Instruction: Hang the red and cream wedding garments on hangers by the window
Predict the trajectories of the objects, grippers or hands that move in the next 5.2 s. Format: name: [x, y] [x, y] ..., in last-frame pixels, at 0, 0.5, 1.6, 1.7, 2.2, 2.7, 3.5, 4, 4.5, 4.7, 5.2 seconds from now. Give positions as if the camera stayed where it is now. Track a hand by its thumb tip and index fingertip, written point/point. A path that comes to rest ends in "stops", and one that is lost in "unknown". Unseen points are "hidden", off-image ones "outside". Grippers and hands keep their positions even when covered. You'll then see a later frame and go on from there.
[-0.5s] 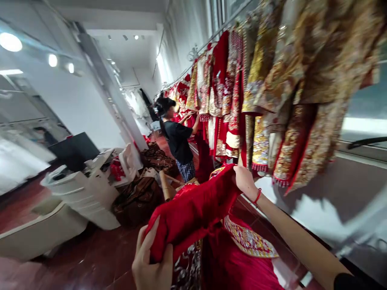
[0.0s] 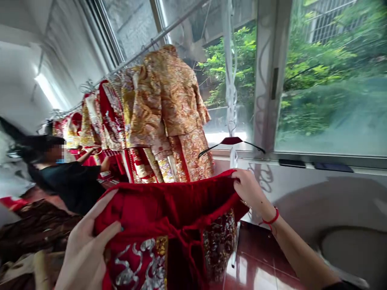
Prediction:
red embroidered skirt: [175, 238] [255, 232] [241, 184] [241, 184] [237, 188] [233, 192] [231, 200] [234, 198] [239, 186] [242, 186] [246, 188]
dark red and black hanger: [232, 141] [232, 141] [230, 143] [229, 142] [229, 144] [231, 142] [234, 137] [234, 137] [235, 136] [239, 134] [233, 137]
left hand: [138, 211]/[127, 186] [210, 195]/[210, 183] [226, 169]/[229, 161] [227, 169]/[229, 161] [220, 175]/[223, 165] [209, 172]/[214, 167] [199, 174]/[203, 169] [203, 162]/[208, 158] [214, 146]/[217, 145] [229, 145]/[228, 149] [220, 148]/[221, 146]
right hand: [238, 184]/[228, 187] [283, 183]/[274, 183] [266, 150]/[266, 148] [265, 150]/[265, 147] [255, 144]/[256, 147] unknown

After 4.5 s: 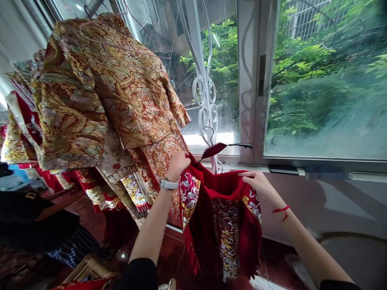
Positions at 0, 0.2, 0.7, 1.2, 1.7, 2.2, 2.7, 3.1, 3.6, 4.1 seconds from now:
red embroidered skirt: [222, 219] [226, 220] [231, 219] [232, 206] [227, 203] [220, 202] [212, 214] [213, 214] [215, 213] [214, 204]
left hand: [187, 163]/[193, 159] [207, 161]/[207, 166] [196, 165]/[198, 160] [193, 166]/[196, 161] [196, 164]/[199, 160] [194, 165]/[198, 160] [191, 168]/[193, 163] [190, 160]/[191, 160] [194, 166]/[195, 154] [193, 166]/[196, 163]
right hand: [243, 181]/[236, 180] [244, 183]/[238, 184] [250, 173]/[245, 173] [271, 155]/[259, 153] [261, 142]/[253, 144] [242, 141]/[234, 141] [235, 157]/[231, 152] [236, 158]/[229, 158] [230, 168]/[220, 165] [239, 146]/[237, 147]

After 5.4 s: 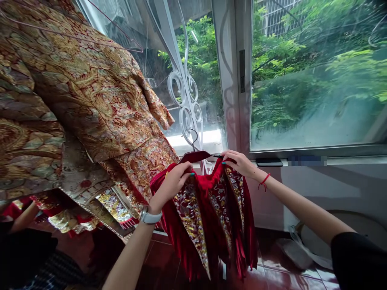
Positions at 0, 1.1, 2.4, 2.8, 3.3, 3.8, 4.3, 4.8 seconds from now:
red embroidered skirt: [209, 217] [205, 214] [210, 218] [207, 210] [205, 211] [207, 209] [207, 219] [209, 209]
left hand: [191, 173]/[195, 174] [199, 175]/[204, 173] [166, 179]/[168, 172] [184, 162]/[187, 158] [181, 159]/[185, 162] unknown
right hand: [225, 161]/[224, 164] [233, 158]/[233, 160] [234, 174]/[228, 168] [237, 142]/[240, 143] [225, 152]/[224, 154] [230, 152]/[229, 154] [229, 154]/[228, 156] [237, 158]/[235, 162]

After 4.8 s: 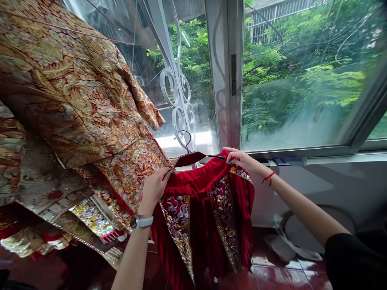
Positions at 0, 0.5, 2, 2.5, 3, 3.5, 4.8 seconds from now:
red embroidered skirt: [204, 216] [202, 212] [209, 210] [202, 222] [201, 224] [204, 223] [198, 218]
left hand: [171, 172]/[171, 172] [171, 172]/[171, 172] [175, 174]/[177, 175] [175, 175]/[174, 174] [168, 177]/[168, 174] [177, 200]/[176, 191] [227, 258]/[232, 260]
right hand: [231, 162]/[229, 165] [226, 159]/[225, 155] [231, 134]/[226, 138] [225, 162]/[218, 152] [224, 160]/[219, 161] [230, 169]/[223, 163] [213, 222]/[213, 236]

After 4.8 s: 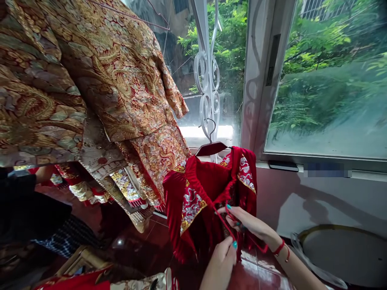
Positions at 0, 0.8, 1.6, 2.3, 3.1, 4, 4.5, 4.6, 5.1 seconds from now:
red embroidered skirt: [210, 203] [212, 208] [211, 208] [214, 208] [211, 201] [215, 198] [219, 203] [218, 202] [222, 204]
right hand: [225, 209]/[223, 222] [236, 173]/[237, 174] [233, 149]/[233, 153] [234, 150]/[234, 156] [251, 183]/[245, 175] [218, 189]/[218, 198] [216, 191]/[213, 200] [215, 194]/[213, 201] [216, 205]/[219, 210]

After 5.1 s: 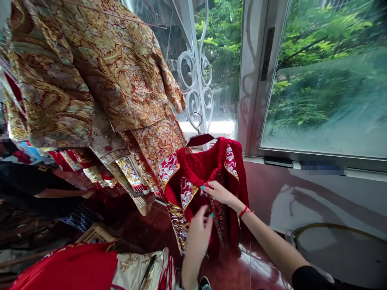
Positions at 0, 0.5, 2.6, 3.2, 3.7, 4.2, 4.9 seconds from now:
red embroidered skirt: [204, 189] [205, 193] [203, 193] [203, 196] [206, 201] [215, 193] [216, 189]
left hand: [208, 213]/[210, 205] [182, 152]/[180, 155] [212, 229]/[216, 243] [233, 234]/[236, 248] [235, 237]/[232, 255] [244, 226]/[246, 243] [204, 221]/[233, 237]
right hand: [198, 189]/[202, 194] [217, 175]/[220, 185] unknown

